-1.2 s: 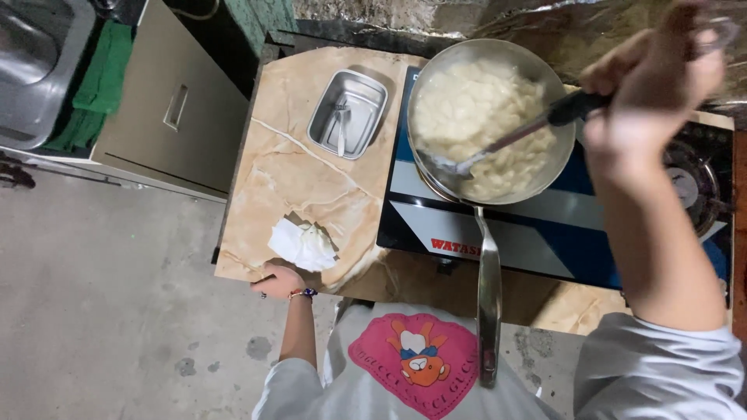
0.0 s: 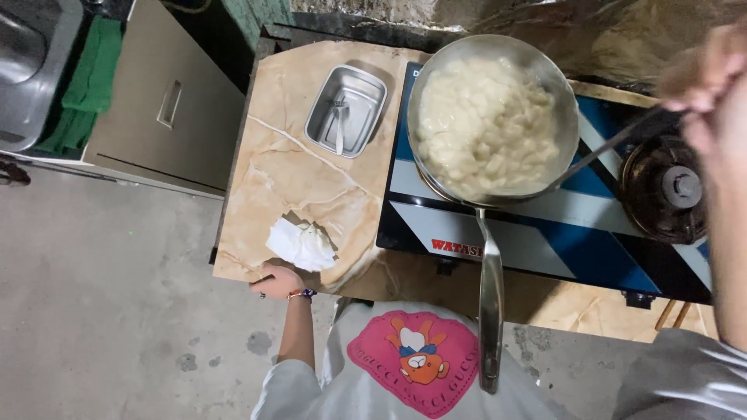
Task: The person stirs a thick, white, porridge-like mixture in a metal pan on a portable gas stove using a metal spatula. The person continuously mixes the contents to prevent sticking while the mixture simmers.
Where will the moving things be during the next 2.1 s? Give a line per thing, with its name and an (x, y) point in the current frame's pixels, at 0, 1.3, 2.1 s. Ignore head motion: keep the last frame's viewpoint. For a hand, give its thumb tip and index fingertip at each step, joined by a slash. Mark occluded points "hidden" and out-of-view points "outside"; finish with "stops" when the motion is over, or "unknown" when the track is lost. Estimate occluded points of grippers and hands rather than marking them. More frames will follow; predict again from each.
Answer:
metal spatula with black handle: (616, 139) (619, 124) (545, 193)
right hand: (744, 29)/(723, 78) (708, 28)/(713, 46) (589, 295)/(598, 281)

